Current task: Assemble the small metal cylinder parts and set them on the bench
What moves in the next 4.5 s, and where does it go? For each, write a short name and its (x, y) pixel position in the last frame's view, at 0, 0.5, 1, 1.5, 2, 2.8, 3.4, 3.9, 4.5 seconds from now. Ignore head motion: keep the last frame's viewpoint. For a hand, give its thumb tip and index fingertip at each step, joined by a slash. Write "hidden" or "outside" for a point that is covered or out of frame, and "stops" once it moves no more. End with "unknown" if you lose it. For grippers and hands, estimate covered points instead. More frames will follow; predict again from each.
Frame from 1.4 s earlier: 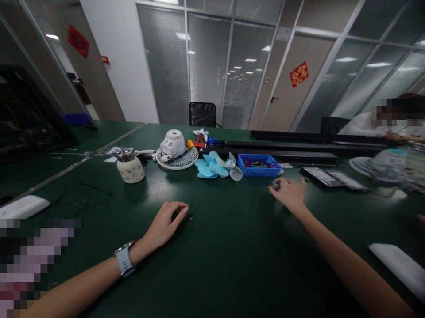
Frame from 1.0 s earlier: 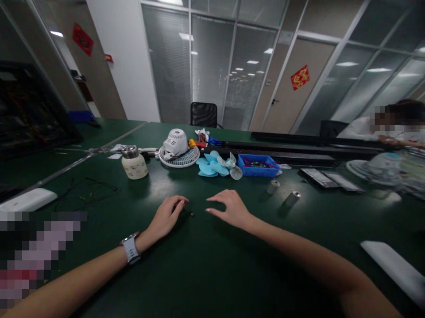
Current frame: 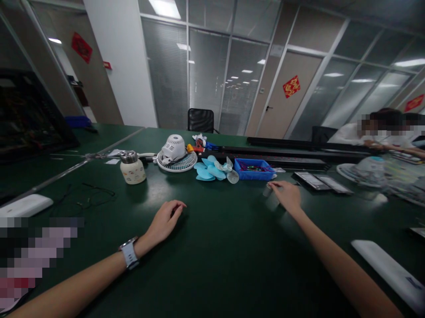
small metal cylinder: (285, 199) (286, 199) (287, 199) (276, 208) (205, 226) (202, 227) (273, 205) (291, 209) (291, 209)
small dark screw: hidden hidden hidden hidden hidden hidden (183, 226) (183, 226) (234, 208)
left hand: (182, 208)/(185, 207) (183, 208)/(186, 207) (184, 209)/(186, 207) (188, 211)/(188, 206) (199, 228)/(205, 220) (187, 229)/(188, 211) (175, 210)/(178, 206) (167, 210)/(173, 217) (169, 214)/(169, 227)
right hand: (271, 183)/(270, 184) (272, 183)/(271, 184) (280, 195)/(288, 186) (271, 210)/(274, 202) (196, 237)/(198, 222) (196, 240)/(199, 221) (269, 206)/(271, 197) (258, 212)/(260, 202) (236, 212)/(233, 206)

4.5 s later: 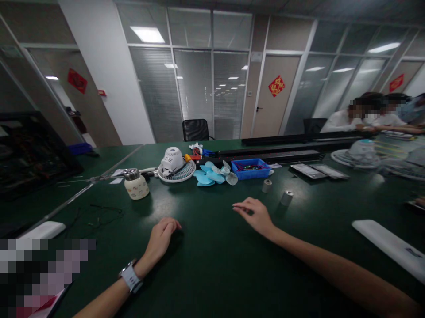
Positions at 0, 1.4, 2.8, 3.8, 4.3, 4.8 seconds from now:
small metal cylinder: (266, 185) (266, 185) (206, 225) (264, 182) (270, 185) (278, 189)
left hand: (174, 221)/(175, 233) (175, 221)/(179, 230) (205, 221)/(207, 217) (184, 226)/(181, 220) (168, 212)/(173, 218) (169, 214)/(173, 220)
right hand: (236, 210)/(233, 205) (269, 189)/(270, 177) (201, 234)/(200, 220) (255, 187)/(259, 182) (260, 185)/(262, 174) (177, 234)/(179, 227)

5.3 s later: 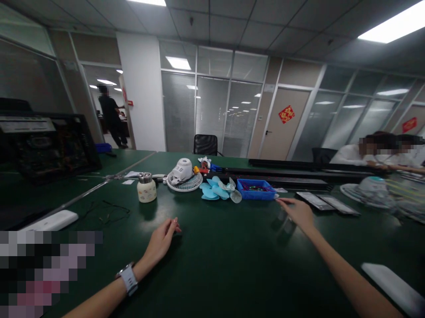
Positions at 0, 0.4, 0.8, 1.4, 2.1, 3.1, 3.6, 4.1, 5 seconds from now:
small metal cylinder: (290, 225) (290, 225) (290, 225) (290, 225) (290, 224) (206, 242) (223, 238) stops
small dark screw: (276, 200) (282, 205) (285, 205) (284, 205) hidden hidden hidden hidden hidden
small dark screw: hidden hidden hidden hidden hidden hidden (192, 238) (190, 230) (191, 241)
left hand: (178, 221)/(179, 228) (179, 222)/(180, 230) (179, 223)/(180, 229) (180, 223)/(180, 230) (181, 223)/(181, 230) (203, 237)/(207, 232) (193, 238)/(194, 235) (189, 235)/(192, 229) (186, 230)/(188, 228)
right hand: (278, 199)/(278, 199) (283, 205)/(283, 206) (287, 205)/(286, 205) (285, 205)/(285, 206) (290, 218)/(291, 212) (201, 251)/(204, 240) (217, 243)/(220, 233) (218, 242)/(222, 231) (228, 218)/(215, 225)

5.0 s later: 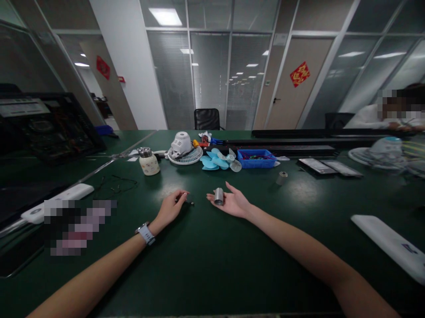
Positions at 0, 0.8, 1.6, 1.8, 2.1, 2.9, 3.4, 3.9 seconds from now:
small metal cylinder: (218, 196) (223, 195) (221, 197) (217, 195) (221, 195) (246, 194) (296, 191) (292, 193)
right hand: (225, 183)/(213, 190) (226, 183)/(215, 187) (224, 185)/(216, 186) (223, 188)/(216, 187) (222, 189)/(216, 186) (240, 197)/(247, 188) (285, 188)/(297, 185) (197, 215)/(195, 200)

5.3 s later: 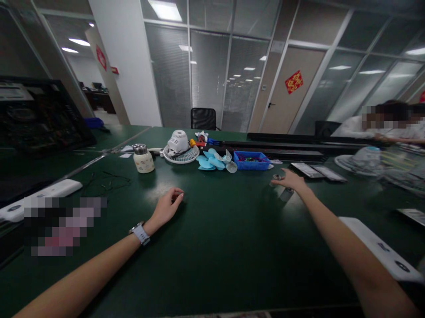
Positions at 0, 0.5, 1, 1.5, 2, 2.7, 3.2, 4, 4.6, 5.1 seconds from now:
small metal cylinder: hidden (266, 177) (203, 204) (207, 204) (206, 204) (218, 194) (218, 195) (221, 194) (217, 200) (270, 173)
left hand: (183, 195)/(183, 193) (184, 196)/(184, 194) (198, 205)/(198, 198) (208, 202)/(205, 193) (194, 196)/(186, 188) (182, 189)/(180, 201) (178, 191)/(177, 203) (183, 190)/(182, 201) stops

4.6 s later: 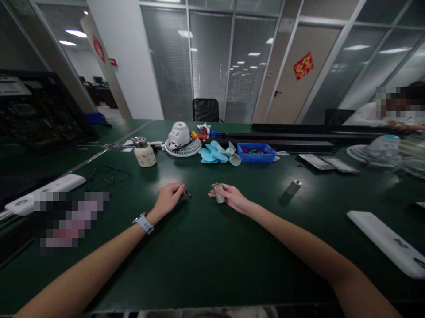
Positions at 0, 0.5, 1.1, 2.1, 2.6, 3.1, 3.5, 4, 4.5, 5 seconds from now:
small metal cylinder: (220, 193) (277, 165) hidden (284, 175) stops
small metal cylinder: (294, 187) (294, 187) (294, 187) (294, 187) (294, 187) (294, 187) (294, 187) (220, 197) (210, 199) (211, 198)
small dark screw: (189, 195) (189, 195) (189, 195) (285, 163) (285, 169) hidden hidden hidden hidden hidden
left hand: (185, 185)/(185, 196) (185, 185)/(185, 196) (183, 184)/(185, 191) (180, 184)/(183, 185) (180, 184)/(183, 185) (180, 184)/(183, 185) (181, 185)/(184, 186) (192, 192)/(196, 190) (206, 197)/(209, 194) (195, 192)/(197, 189)
right hand: (216, 188)/(212, 186) (266, 168)/(269, 164) (263, 167)/(265, 158) (285, 163)/(289, 163) (288, 167)/(291, 167) (291, 169)/(293, 168) (292, 190)/(294, 185) (220, 204)/(220, 193) (203, 208)/(204, 199) (207, 206)/(210, 196)

